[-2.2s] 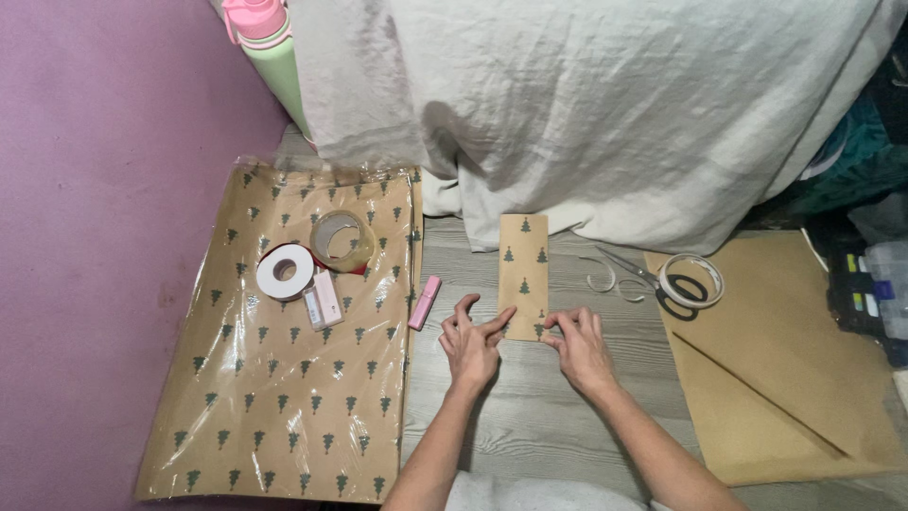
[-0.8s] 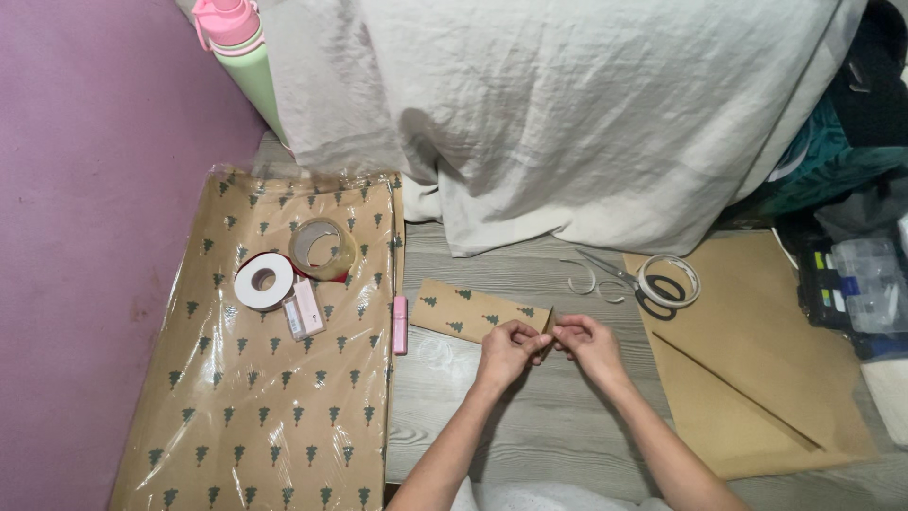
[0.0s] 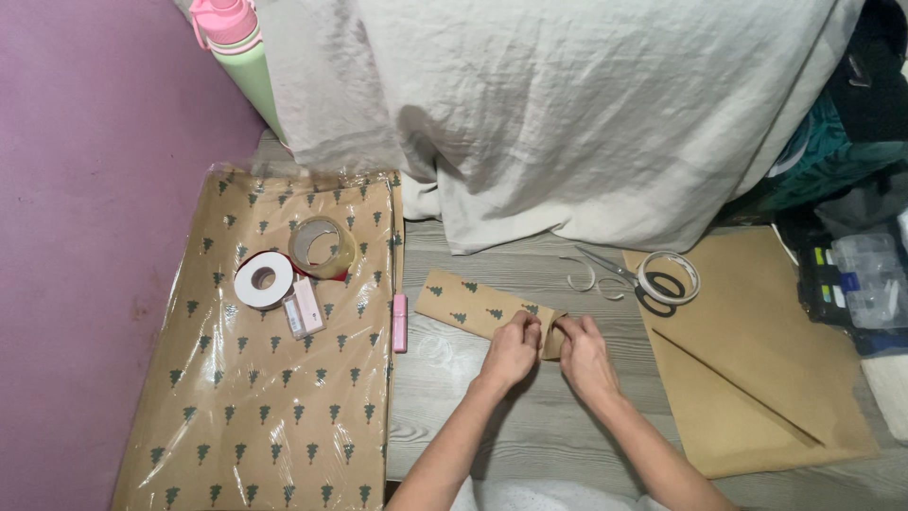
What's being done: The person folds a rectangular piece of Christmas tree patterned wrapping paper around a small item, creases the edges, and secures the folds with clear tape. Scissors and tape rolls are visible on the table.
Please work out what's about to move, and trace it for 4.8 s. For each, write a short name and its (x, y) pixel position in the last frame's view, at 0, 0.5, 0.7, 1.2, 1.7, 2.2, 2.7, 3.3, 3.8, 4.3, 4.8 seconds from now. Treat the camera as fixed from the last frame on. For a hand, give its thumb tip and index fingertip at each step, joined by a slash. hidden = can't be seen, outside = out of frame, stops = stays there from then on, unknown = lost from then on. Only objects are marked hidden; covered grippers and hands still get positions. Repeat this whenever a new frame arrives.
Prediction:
left hand: (536, 322)/(536, 323) (526, 324)/(528, 313) (521, 320)/(522, 315) (537, 348)/(541, 335) (535, 341)/(540, 327) (537, 343)/(536, 328) (530, 347)/(531, 310) (531, 344)/(526, 310) (535, 330)/(523, 310) (536, 334)/(522, 312) (540, 346)/(525, 307)
right hand: (568, 340)/(559, 320) (550, 326)/(544, 319) (541, 343)/(544, 328) (553, 345)/(549, 333) (545, 347)/(553, 334) (544, 345)/(550, 329) (546, 342)/(545, 334) (537, 349)/(544, 335) (549, 335)/(561, 321) (550, 336)/(567, 319) (552, 333)/(567, 315)

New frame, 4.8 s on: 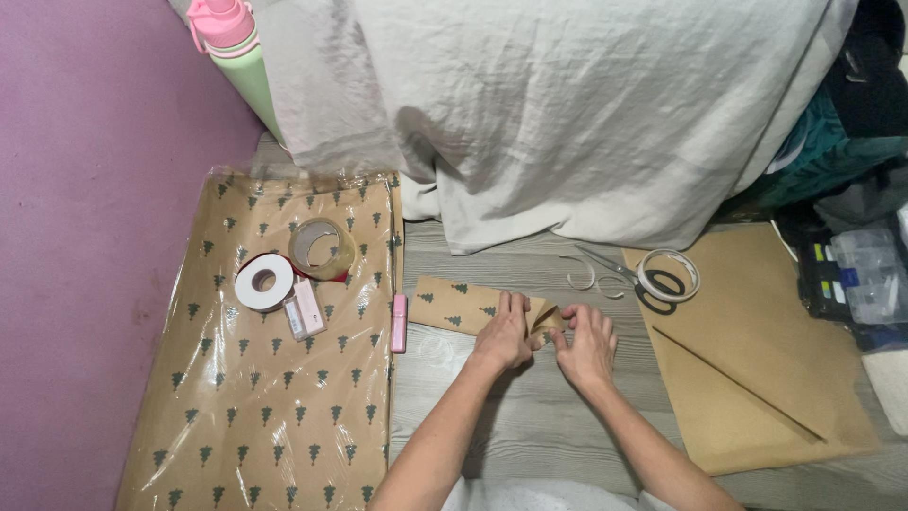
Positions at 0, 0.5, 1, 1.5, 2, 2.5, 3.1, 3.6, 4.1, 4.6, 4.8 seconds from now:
folded tree-patterned paper sleeve: (482, 311) (483, 310) (482, 311) (480, 310) (484, 308) (483, 310) (584, 326) (570, 323) (566, 309) stops
left hand: (540, 345)/(526, 306) (535, 331)/(528, 314) (519, 321)/(522, 304) (527, 324)/(519, 308) (530, 325)/(520, 306) (527, 323)/(521, 311) (510, 288)/(515, 271) (489, 312)/(486, 303) (489, 353)/(497, 341) (501, 358)/(497, 343) (503, 356)/(495, 336)
right hand: (553, 332)/(568, 314) (552, 335)/(568, 312) (557, 334)/(568, 311) (555, 331)/(567, 312) (541, 338)/(564, 310) (540, 340)/(563, 319) (562, 274)/(547, 277) (527, 290)/(528, 285) (512, 346)/(507, 337) stops

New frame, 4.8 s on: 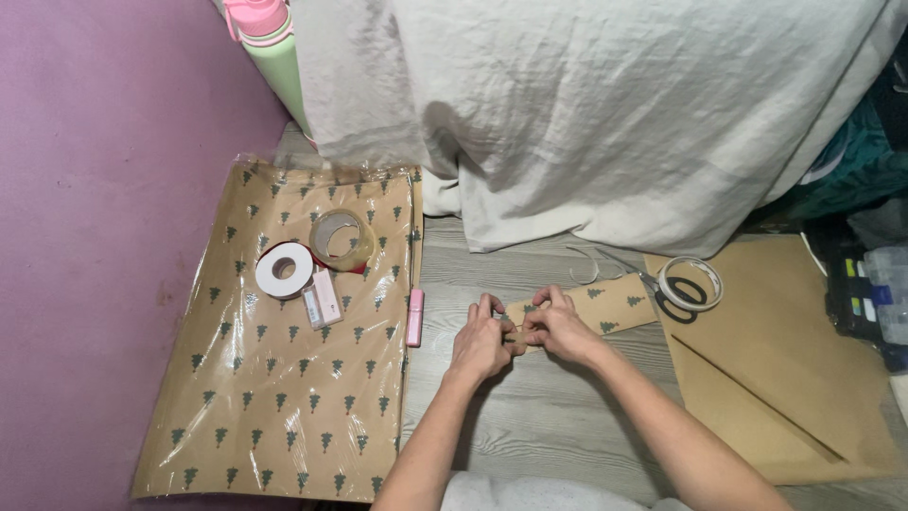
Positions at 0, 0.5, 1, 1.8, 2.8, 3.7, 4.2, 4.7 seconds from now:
folded tree-patterned paper sleeve: (583, 311) (585, 312) (583, 314) (583, 314) (582, 312) (588, 315) (588, 314) (562, 363)
left hand: (522, 353)/(515, 333) (521, 352)/(500, 312) (514, 343)/(501, 311) (505, 331)/(499, 311) (515, 373)/(517, 339) (542, 355)/(519, 307) (538, 345)/(523, 300) (502, 339)/(509, 307)
right hand: (527, 342)/(530, 333) (523, 337)/(530, 327) (527, 327)/(536, 307) (527, 329)/(535, 323) (535, 320)/(541, 301) (531, 310)/(536, 303) (533, 314)/(536, 305) (540, 333)/(552, 320)

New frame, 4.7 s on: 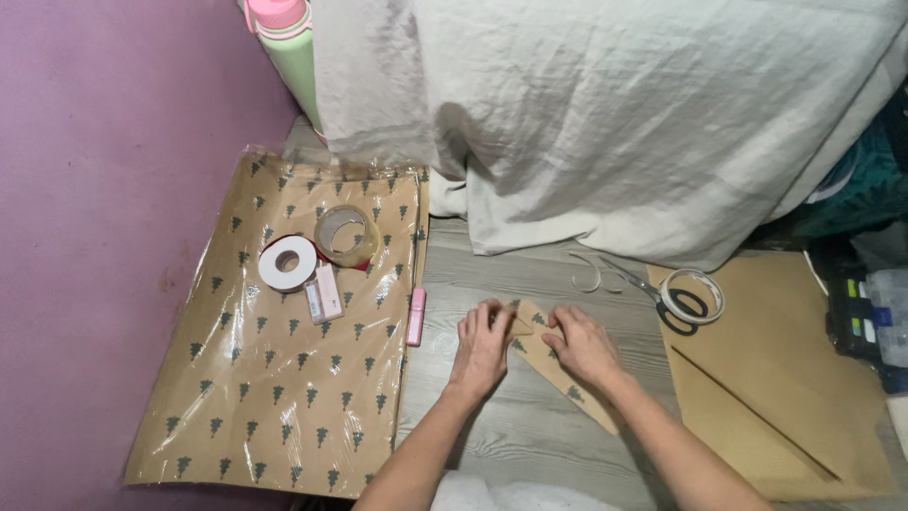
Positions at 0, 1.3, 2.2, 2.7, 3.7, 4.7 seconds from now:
folded tree-patterned paper sleeve: (565, 369) (532, 383) (533, 375) (524, 391) stops
pink highlighter: (416, 317) (416, 317) (422, 309) (521, 285) (544, 309) (543, 310)
left hand: (505, 342)/(514, 311) (524, 337)/(530, 295) (523, 340)/(524, 305) (516, 337)/(515, 309) (528, 338)/(529, 302) (520, 348)/(518, 325)
right hand: (544, 338)/(556, 326) (538, 329)/(537, 287) (408, 327)/(435, 322) (518, 297)/(526, 302) (536, 323)/(547, 311) (534, 326)/(547, 311)

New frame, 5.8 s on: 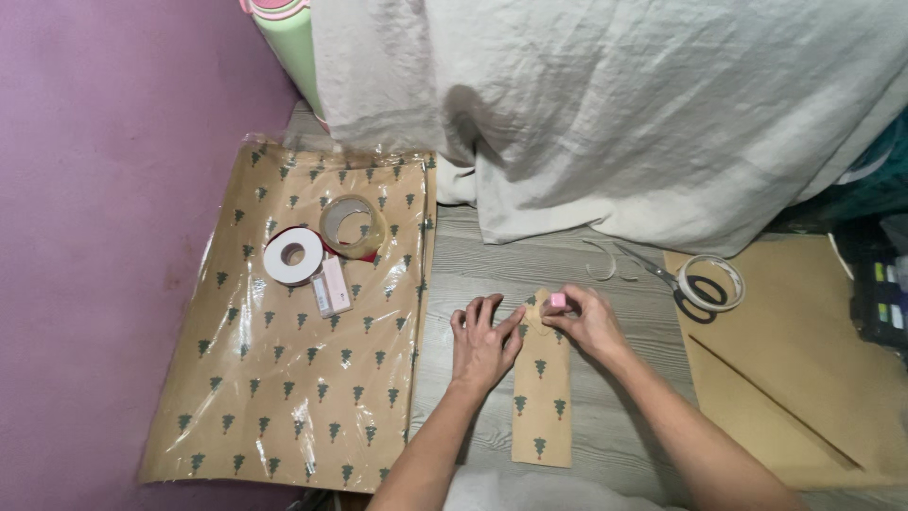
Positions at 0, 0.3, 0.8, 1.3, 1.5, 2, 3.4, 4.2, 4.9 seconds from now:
pink highlighter: (555, 304) (578, 293) (575, 273) stops
left hand: (514, 335)/(519, 310) (522, 330)/(517, 314) (524, 331)/(526, 316) (531, 339)/(528, 326) (531, 338)/(528, 326) (533, 335)/(530, 323) (533, 323)/(526, 321) (552, 365)/(553, 333) (552, 372)/(547, 326)
right hand: (545, 321)/(556, 306) (559, 310)/(568, 304) (583, 286)/(583, 257) (550, 352)/(551, 328) (547, 346)/(551, 325) (551, 334)/(555, 327) (552, 320)/(563, 319) stops

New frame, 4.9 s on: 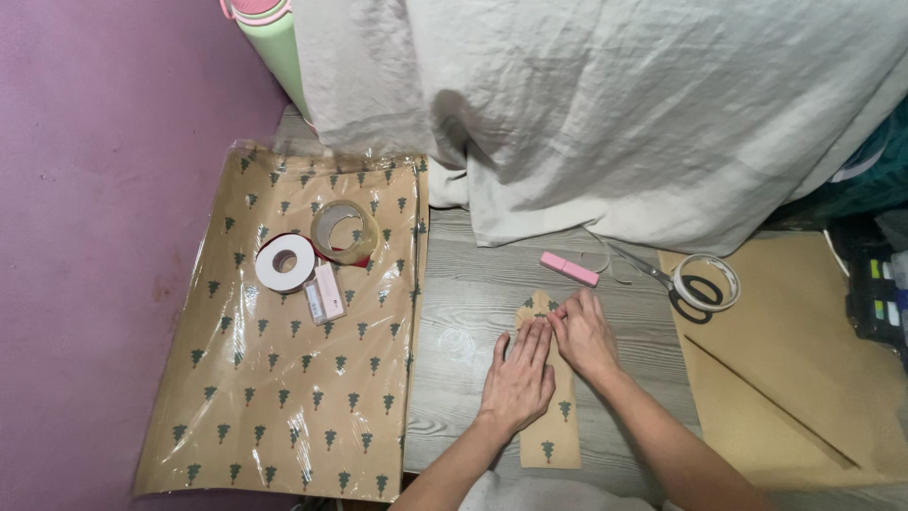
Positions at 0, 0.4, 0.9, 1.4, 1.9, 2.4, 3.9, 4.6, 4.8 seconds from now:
folded tree-patterned paper sleeve: (549, 383) (554, 384) (554, 383) (499, 350) (509, 295) (509, 297) (490, 284) stops
left hand: (550, 371)/(544, 325) (550, 369)/(547, 319) (555, 367)/(553, 320) (528, 367)/(554, 334) (532, 369)/(553, 334) (557, 369)/(552, 336) (479, 365)/(479, 359) (496, 361)/(490, 354) (499, 357)/(492, 352)
right hand: (549, 318)/(561, 317) (571, 312)/(571, 306) (566, 311)/(563, 302) (565, 306)/(578, 294) (583, 328)/(585, 326) (569, 342)/(570, 347) (514, 349)/(515, 339) stops

